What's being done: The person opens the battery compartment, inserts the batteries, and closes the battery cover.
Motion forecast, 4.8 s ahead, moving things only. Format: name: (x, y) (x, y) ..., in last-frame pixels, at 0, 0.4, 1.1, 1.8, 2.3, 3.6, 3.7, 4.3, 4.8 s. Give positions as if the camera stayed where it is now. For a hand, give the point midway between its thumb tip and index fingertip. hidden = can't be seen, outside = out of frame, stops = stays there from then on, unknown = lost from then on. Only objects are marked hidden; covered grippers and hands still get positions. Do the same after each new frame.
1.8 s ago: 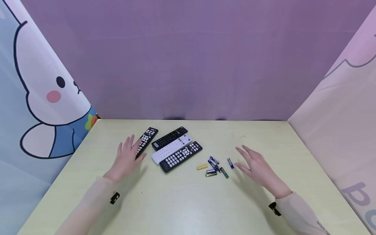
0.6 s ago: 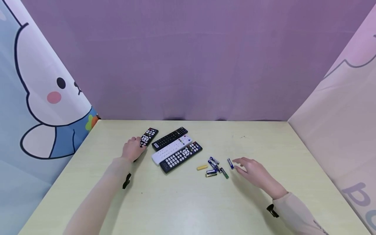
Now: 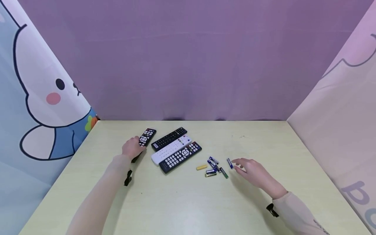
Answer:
black remote control with white buttons: (143, 143) (140, 139) (147, 136) (164, 150) (173, 156) (180, 158) (181, 157) (183, 160) (184, 163)
black battery cover: hidden hidden hidden (180, 162) (191, 164) (195, 169) (195, 169) (197, 173) (196, 176)
left hand: (140, 144) (139, 139) (143, 136) (165, 153) (175, 158) (161, 135) (160, 134) (164, 137) (169, 139)
right hand: (232, 166) (232, 165) (228, 168) (208, 174) (199, 170) (200, 175) (199, 175) (191, 174) (191, 177)

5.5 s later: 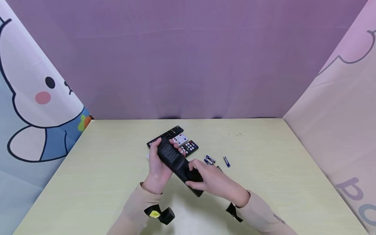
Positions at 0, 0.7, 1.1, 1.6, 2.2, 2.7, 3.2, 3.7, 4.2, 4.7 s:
black remote control with white buttons: (179, 164) (176, 164) (173, 163) (167, 163) (163, 164) stops
black battery cover: (194, 176) (196, 170) (210, 162) (234, 158) (243, 162) (242, 164) (242, 165) (245, 168) hidden hidden
left hand: (165, 141) (158, 140) (154, 140) (147, 141) (142, 142) stops
right hand: (188, 176) (194, 170) (209, 159) (230, 153) (238, 159) (238, 163) (237, 164) (237, 162) (229, 158) (226, 162)

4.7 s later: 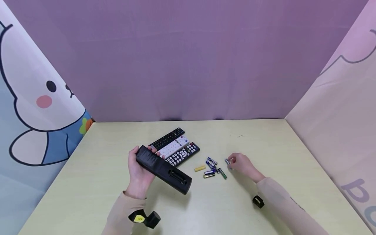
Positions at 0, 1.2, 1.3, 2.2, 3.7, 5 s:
black remote control with white buttons: (163, 170) (166, 170) (166, 170) (173, 168) stops
blue and silver battery: (229, 164) (221, 160) (218, 161) (202, 169) (188, 177) (186, 177)
left hand: (142, 148) (144, 147) (145, 147) (151, 146) stops
right hand: (227, 164) (221, 162) (220, 162) (200, 164) (184, 180) (185, 181)

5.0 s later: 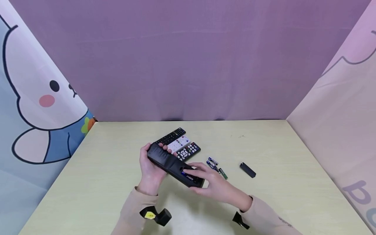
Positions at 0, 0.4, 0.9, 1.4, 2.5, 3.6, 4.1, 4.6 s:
green and black battery: (223, 174) (223, 174) (223, 174) (223, 174) (224, 171) (208, 172) (199, 176) (199, 179)
left hand: (154, 144) (149, 145) (148, 146) (147, 146) (147, 147) (151, 147) stops
right hand: (186, 180) (204, 169) (219, 166) (222, 172) (224, 173) (207, 175) (199, 179) (196, 182)

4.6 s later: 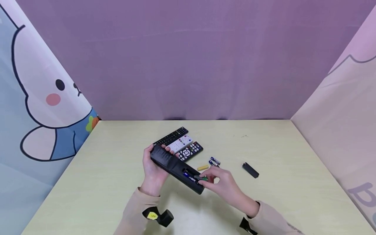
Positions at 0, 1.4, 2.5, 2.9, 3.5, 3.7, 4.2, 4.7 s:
black battery cover: (250, 170) (250, 170) (250, 170) (250, 170) (250, 170) (248, 167) (247, 167) (243, 166)
green and black battery: (201, 178) (195, 176) (195, 177) (193, 177) (190, 176) (190, 176) (191, 177) hidden
right hand: (198, 181) (199, 178) (213, 170) (234, 161) (244, 165) (244, 167) (244, 168) (240, 166)

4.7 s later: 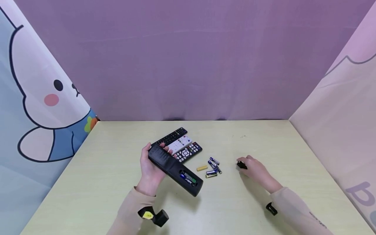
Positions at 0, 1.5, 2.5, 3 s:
black battery cover: (242, 166) (210, 168) (199, 174) (198, 175)
right hand: (239, 166) (207, 164) (195, 174) (194, 175)

